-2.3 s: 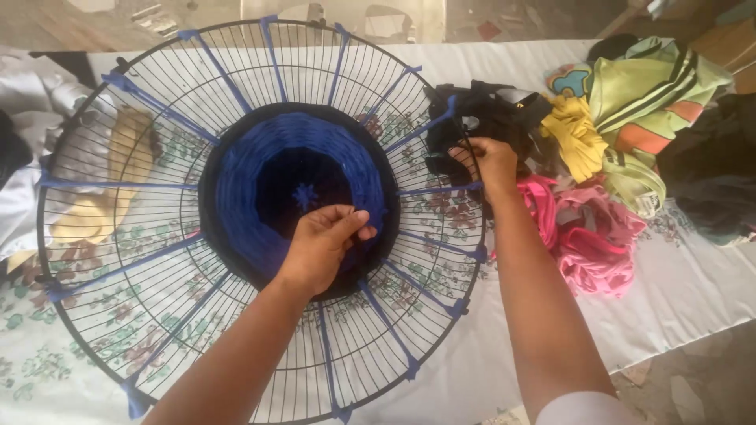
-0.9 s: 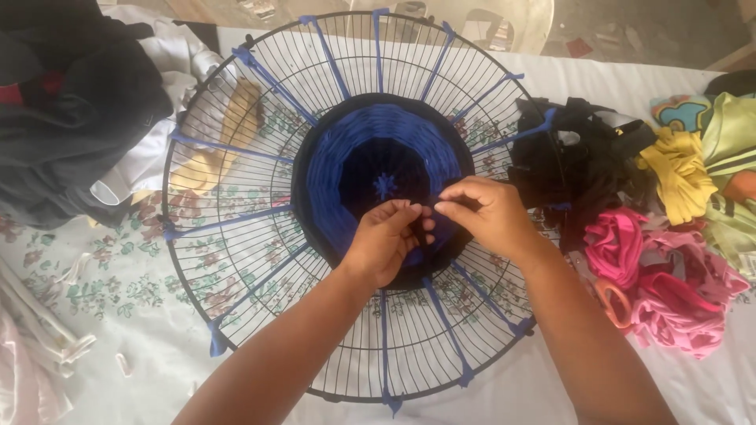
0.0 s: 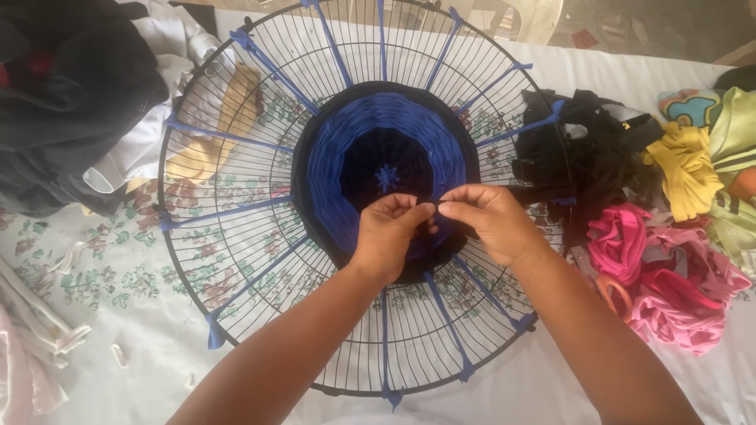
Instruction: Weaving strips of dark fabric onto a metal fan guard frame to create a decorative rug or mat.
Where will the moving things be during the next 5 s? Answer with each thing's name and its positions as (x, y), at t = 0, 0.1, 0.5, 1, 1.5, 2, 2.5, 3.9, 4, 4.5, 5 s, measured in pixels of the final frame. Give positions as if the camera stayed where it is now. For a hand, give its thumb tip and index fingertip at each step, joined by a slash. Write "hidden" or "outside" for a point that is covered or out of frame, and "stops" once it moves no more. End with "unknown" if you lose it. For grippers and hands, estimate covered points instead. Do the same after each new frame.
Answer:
black fabric strip: (439, 215) (441, 214) (437, 216) (436, 218) (440, 212) (440, 215) (431, 210) (440, 198) stops
left hand: (429, 206)/(421, 207) (430, 208)/(426, 208) (425, 201)/(432, 207) (425, 206)/(433, 208) (431, 213)/(433, 209) (429, 206)/(435, 204) (422, 196)/(421, 196) (432, 201)/(436, 188) (427, 202)/(431, 182) (426, 201)/(429, 177) (433, 198)/(436, 197)

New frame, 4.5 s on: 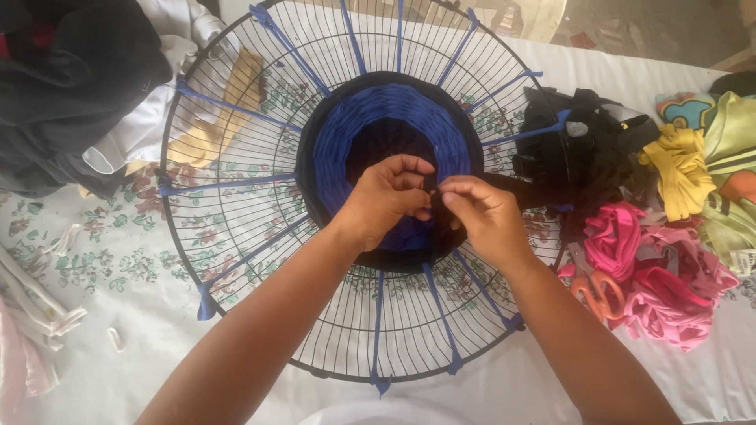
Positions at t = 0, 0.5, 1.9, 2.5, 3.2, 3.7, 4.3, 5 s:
black fabric strip: (435, 198) (440, 198) (422, 200) (476, 202) (464, 185) (475, 179) (486, 142) (502, 190)
left hand: (427, 194)/(430, 171) (434, 191)/(436, 191) (401, 162)/(413, 170) (432, 203)/(426, 196) (428, 202)/(425, 193) (449, 197)/(444, 186) (435, 156)/(439, 152) (435, 198)/(435, 205)
right hand: (448, 198)/(442, 192) (448, 199)/(443, 197) (441, 209)/(440, 207) (511, 169)/(529, 189) (491, 131)/(508, 154) (501, 111)/(523, 151) (433, 155)/(449, 181) (540, 115)/(550, 150)

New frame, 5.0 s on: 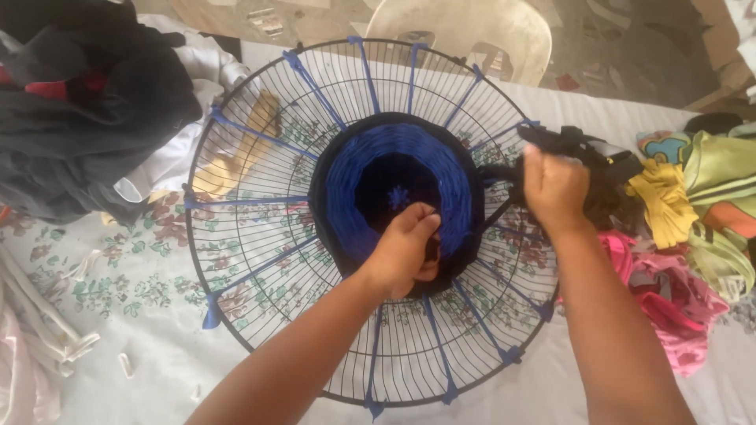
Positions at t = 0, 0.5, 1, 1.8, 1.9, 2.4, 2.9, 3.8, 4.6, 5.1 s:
black fabric strip: (499, 210) (457, 236) (459, 205) (441, 204) (443, 201) (432, 195) (436, 208) (446, 221) (425, 171) (425, 164)
left hand: (437, 216)/(437, 223) (450, 166)/(436, 161) (421, 221)/(416, 215) (423, 195)/(417, 186) (420, 195)/(413, 188) (419, 181)/(421, 187) (426, 183)/(431, 192) (440, 193)/(445, 183) (362, 110)/(380, 113) (380, 125)/(389, 127)
right hand: (531, 143)/(541, 174) (448, 153)/(455, 182) (493, 139)/(506, 165) (447, 169)/(474, 196) (448, 162)/(450, 184) (449, 187)/(448, 175) (444, 196)/(444, 188) (452, 191)/(451, 189) (457, 195)/(459, 190) (471, 204)/(468, 199)

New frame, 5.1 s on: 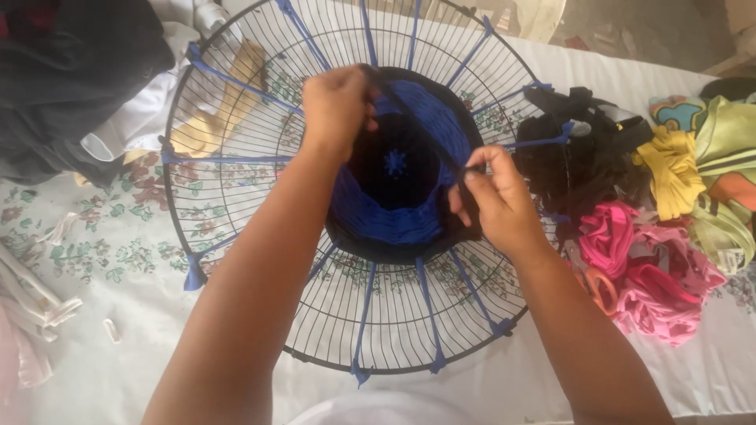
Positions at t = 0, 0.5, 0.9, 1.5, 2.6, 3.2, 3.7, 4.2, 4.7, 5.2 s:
black fabric strip: (421, 130) (440, 157) (394, 130) (444, 167) (441, 175) (442, 187) (446, 180) (446, 183) (447, 197) (436, 169)
left hand: (372, 86)/(382, 89) (406, 113)/(406, 109) (442, 173)/(457, 155) (429, 149)/(431, 143) (425, 158)/(433, 150) (446, 181)/(440, 175) (433, 178)/(430, 172) (437, 183)/(434, 184) (440, 187)/(445, 177) (420, 135)/(423, 134)
right hand: (469, 173)/(466, 168) (465, 178)/(465, 172) (460, 183)/(460, 176) (461, 187)/(462, 179) (451, 189)/(453, 184) (464, 187)/(466, 181) (459, 185)/(455, 188) (460, 188)/(469, 164) (465, 181)/(449, 190) (455, 197)/(448, 202)

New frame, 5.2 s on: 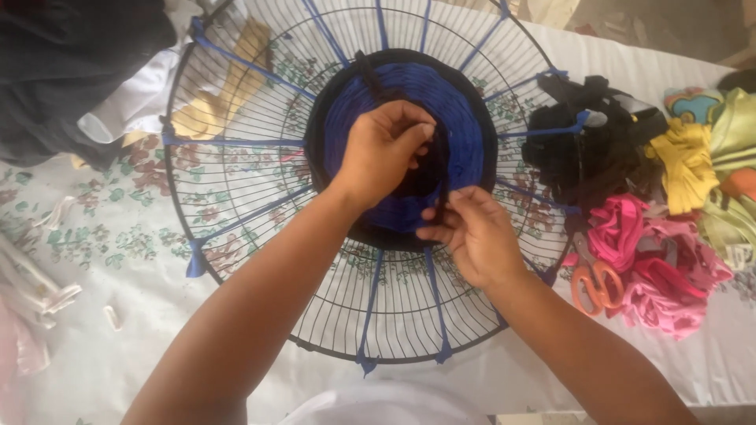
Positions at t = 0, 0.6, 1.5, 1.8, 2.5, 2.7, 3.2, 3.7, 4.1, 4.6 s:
black fabric strip: (442, 165) (434, 158) (458, 148) (500, 156) (499, 175) (511, 184) (475, 227) (496, 213) (541, 84) (555, 92)
left hand: (427, 130)/(430, 129) (446, 85)/(451, 84) (464, 111)/(466, 101) (490, 119)/(493, 109) (468, 239)/(471, 235) (464, 230)/(470, 228) (454, 244)/(445, 245) (450, 253)/(444, 251) (449, 238)/(457, 221) (500, 190)/(502, 185)
right hand: (460, 194)/(454, 199) (433, 214)/(429, 223) (391, 150)/(395, 142) (513, 158)/(505, 97) (522, 153)/(530, 155) (552, 187)/(535, 168) (467, 250)/(468, 227) (493, 226)/(488, 189) (556, 73)/(563, 65) (591, 92)/(593, 72)

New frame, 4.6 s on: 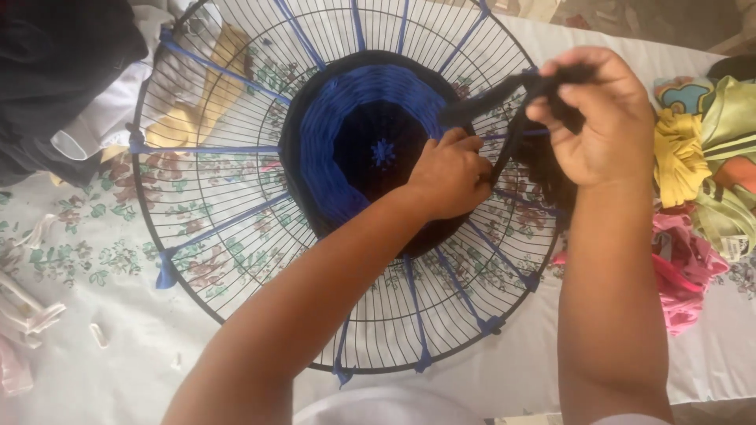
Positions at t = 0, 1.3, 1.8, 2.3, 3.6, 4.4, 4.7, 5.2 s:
black fabric strip: (534, 87) (493, 123) (408, 73) (437, 61) (436, 43) (459, 89) (458, 74) (440, 72)
left hand: (484, 187)/(486, 182) (469, 189)/(469, 179) (458, 106)/(457, 110) (447, 62)/(451, 69) (428, 30)/(445, 38) (456, 92)/(455, 92) (455, 79)/(465, 64) (439, 68)/(442, 48)
right hand: (569, 86)/(570, 66) (503, 130)/(502, 106) (436, 48)/(422, 39) (476, 138)/(477, 133) (444, 67)/(441, 26) (463, 84)/(465, 86) (480, 89)/(466, 78) (471, 117)/(476, 114)

